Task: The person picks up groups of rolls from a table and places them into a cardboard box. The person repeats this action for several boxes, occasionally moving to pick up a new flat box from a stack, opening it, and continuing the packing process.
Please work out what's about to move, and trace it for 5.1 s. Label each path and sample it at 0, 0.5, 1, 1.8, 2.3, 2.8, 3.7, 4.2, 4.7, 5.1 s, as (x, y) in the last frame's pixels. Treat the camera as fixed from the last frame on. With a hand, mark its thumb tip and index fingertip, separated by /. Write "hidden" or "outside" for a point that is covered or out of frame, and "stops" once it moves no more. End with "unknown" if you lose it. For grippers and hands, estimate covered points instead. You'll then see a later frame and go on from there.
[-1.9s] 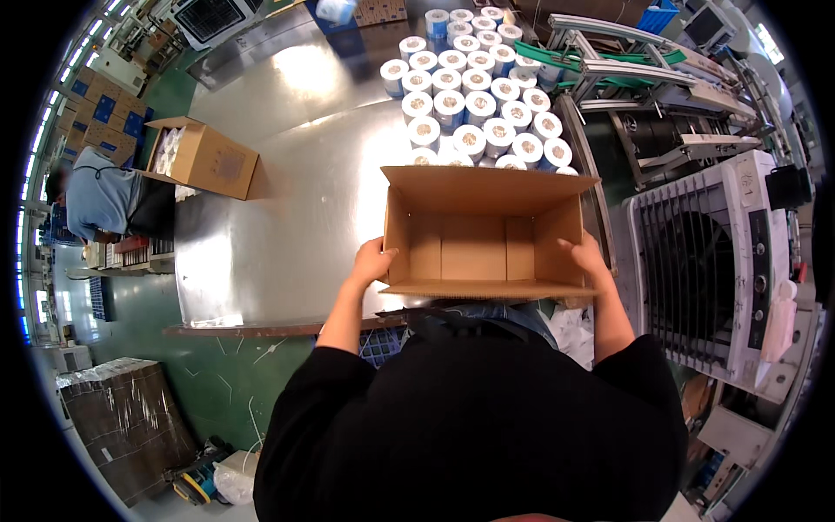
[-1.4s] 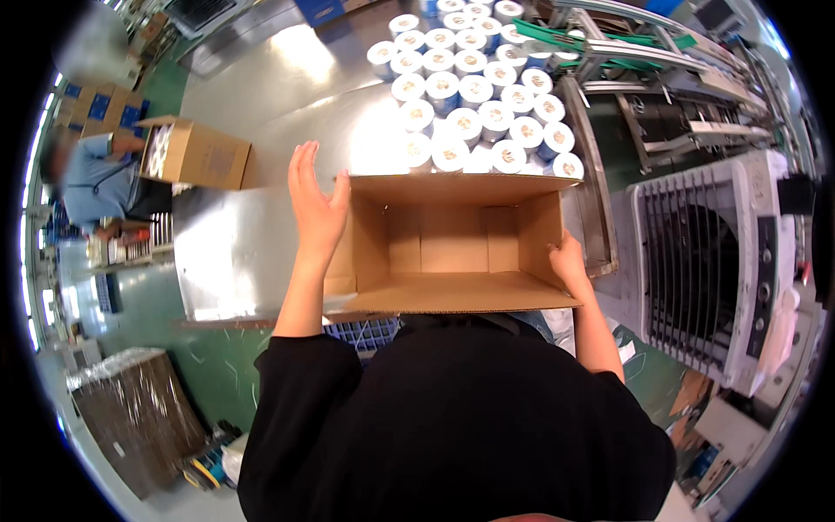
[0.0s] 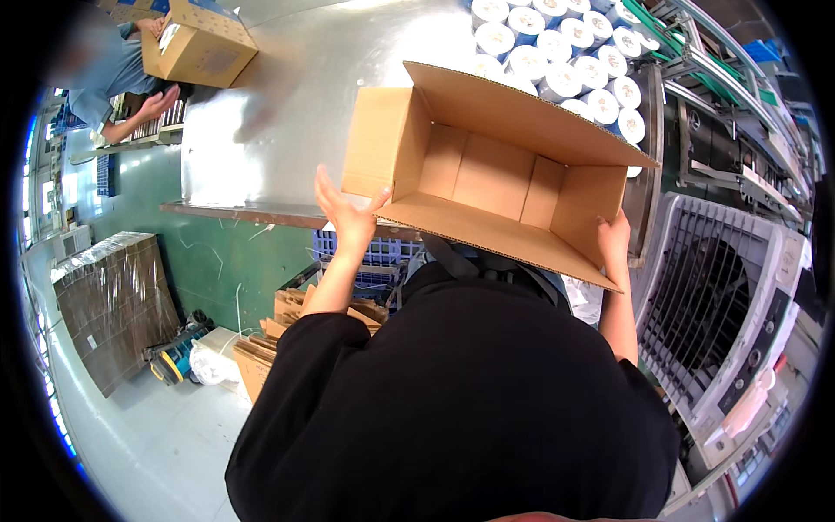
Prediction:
open brown cardboard box: (496, 180) (485, 181) (486, 186) (471, 222) (467, 202) stops
pair of blue-wrapped paper rolls: hidden hidden hidden (481, 95) (475, 101) (372, 10) (412, 144) stops
pair of blue-wrapped paper rolls: hidden hidden hidden (595, 109) (581, 123) (616, 118) (439, 196) (448, 149) stops
pair of blue-wrapped paper rolls: hidden hidden hidden hidden hidden hidden (504, 40) (496, 61) (486, 37) (541, 172)
pair of blue-wrapped paper rolls: hidden hidden hidden hidden hidden hidden (573, 65) (572, 80) (572, 95) (649, 55)
left hand: (380, 184)/(349, 175) (380, 114)/(372, 97) (381, 63)/(389, 83) (478, 110)/(465, 93) (483, 110)/(473, 92) (347, 11)/(348, 11) (483, 137)/(479, 131) (502, 78)/(507, 57) (465, 28)/(453, 24) (508, 160)/(512, 151)
right hand: (600, 216)/(605, 203) (591, 220)/(597, 204) (612, 124)/(601, 131) (554, 163)/(565, 164) (573, 135)/(594, 123) (622, 132)/(635, 121) (439, 196)/(441, 174) (568, 92)/(578, 82) (570, 106)/(583, 90) (659, 89)/(683, 57)

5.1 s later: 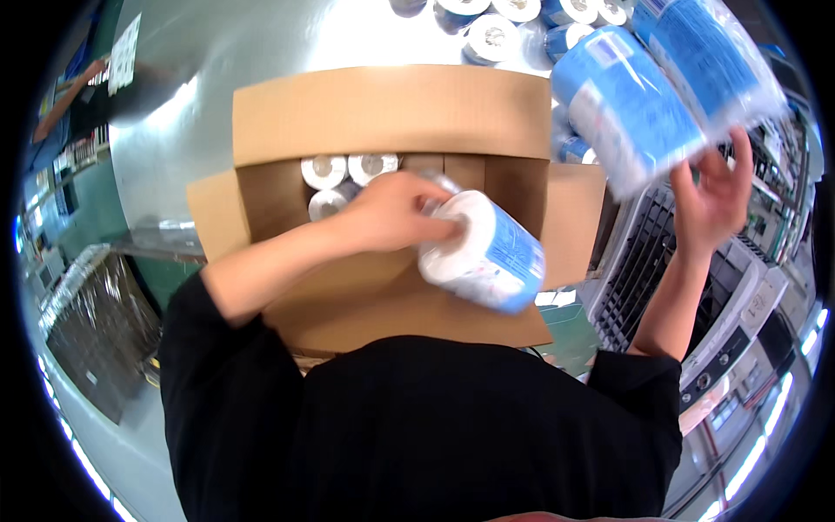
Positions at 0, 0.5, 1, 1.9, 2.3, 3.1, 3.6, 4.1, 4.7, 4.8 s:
pair of blue-wrapped paper rolls: (478, 245) (408, 192) stops
pair of blue-wrapped paper rolls: (665, 91) (461, 215) (460, 199) (455, 199) (462, 204) (457, 196) stops
pair of blue-wrapped paper rolls: hidden hidden hidden hidden (505, 54) (479, 73) outside (290, 209) (289, 201) (289, 201)
pair of blue-wrapped paper rolls: (597, 150) (597, 150) (597, 150) (597, 150) (597, 150) (576, 156) (576, 153) (684, 143) (346, 198) (342, 203)
left hand: (439, 220)/(446, 199) (404, 205)/(417, 189) (415, 201)/(418, 189) (427, 176)/(432, 153) (481, 184)/(486, 167) (469, 88)/(482, 74) outside (292, 233)/(293, 215) (351, 86)/(357, 71) (358, 31)/(370, 6)
right hand: (667, 151)/(718, 120) (475, 240)/(475, 202) (462, 225)/(470, 192) (449, 231)/(462, 211) (449, 240)/(450, 206) (570, 177)/(604, 155) (570, 168)/(592, 148) (667, 206)/(709, 178) (354, 214)/(351, 179) (356, 222)/(347, 187)

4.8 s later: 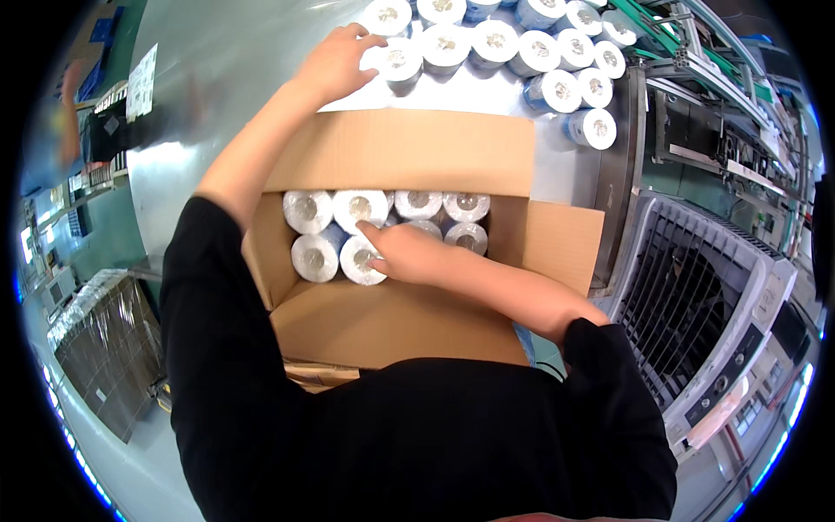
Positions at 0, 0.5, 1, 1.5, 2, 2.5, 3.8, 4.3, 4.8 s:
pair of blue-wrapped paper rolls: (394, 39) (391, 42) (362, 232) (400, 231) (415, 230) stops
pair of blue-wrapped paper rolls: (595, 108) (590, 120) (583, 133) (544, 211) (467, 233) stops
pair of blue-wrapped paper rolls: hidden hidden hidden hidden (490, 51) (453, 48) (276, 248) hidden hidden
pair of blue-wrapped paper rolls: hidden hidden hidden hidden (583, 90) (549, 94) (336, 247) stops
pair of blue-wrapped paper rolls: hidden hidden hidden hidden hidden (411, 2) (411, 2) (400, 7) (378, 26)
pair of blue-wrapped paper rolls: hidden hidden hidden hidden hidden hidden (542, 78) (542, 78) (541, 111)
left hand: (370, 73)/(380, 49) (376, 54)/(379, 35) (311, 196)/(319, 174) (406, 240)/(412, 226) (465, 135)/(464, 132) (474, 47)/(442, 40) (279, 253)/(286, 237) (415, 9)/outside (369, 20)/(363, 5)
right hand: (377, 252)/(367, 220) (596, 145)/(606, 115) (580, 146)/(586, 116) (573, 277)/(591, 233) (461, 248)/(463, 238) (548, 115)/(558, 84) (353, 272)/(342, 228) (517, 98)/(543, 88) (527, 130)/(548, 113)

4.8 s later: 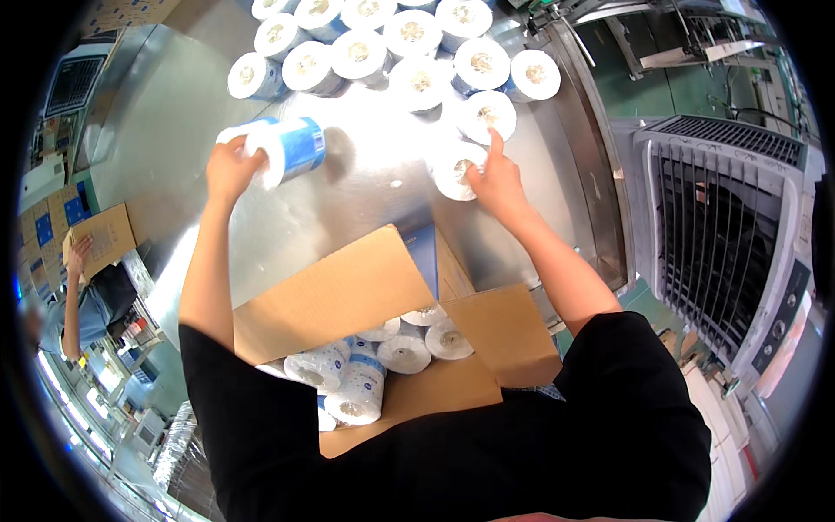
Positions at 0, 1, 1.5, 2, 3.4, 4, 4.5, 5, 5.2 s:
open brown cardboard box: (391, 342) (391, 342) (391, 342) (357, 339) (276, 336) (160, 353) stops
pair of blue-wrapped paper rolls: (274, 147) (381, 345) (379, 365) (379, 365) hidden hidden hidden hidden hidden
pair of blue-wrapped paper rolls: (472, 144) (443, 360) (441, 360) (443, 337) hidden hidden hidden hidden hidden
flat cardboard box with blue print: hidden hidden hidden hidden outside outside (406, 519) (409, 513) (416, 517)
left hand: (259, 154)/(248, 140) (390, 359)/(395, 345) (303, 395)/(287, 377) (279, 392)/(239, 389) (377, 356)/(321, 343) (311, 435)/(294, 443) (361, 462)/(354, 468) (374, 461)/(363, 467) (403, 466)/(386, 473)
right hand: (472, 166)/(487, 132) (471, 369)/(437, 341) (461, 379)/(427, 353) (504, 311)/(529, 287) (378, 384)/(372, 345) (475, 323)/(471, 314) (468, 314)/(468, 297) (470, 320)/(472, 306) (475, 320)/(474, 306)

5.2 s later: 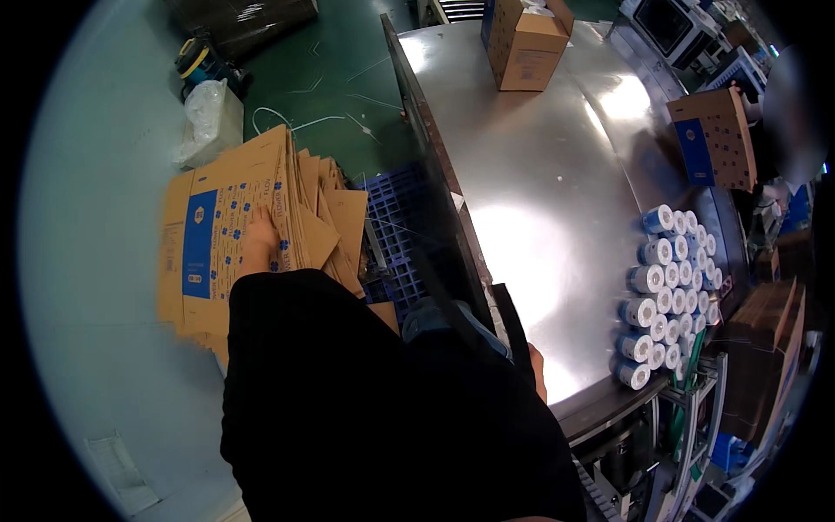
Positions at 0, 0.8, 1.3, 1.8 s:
flat cardboard box with blue print: (219, 238) (226, 264) (295, 345) (627, 407)
left hand: (272, 229)/(262, 201) (309, 318)/(295, 288) (328, 216)/(330, 198) (578, 360)/(583, 354)
right hand: (514, 346)/(516, 345) (507, 356)/(505, 350) (541, 352)/(546, 346) (578, 381)/(591, 381)

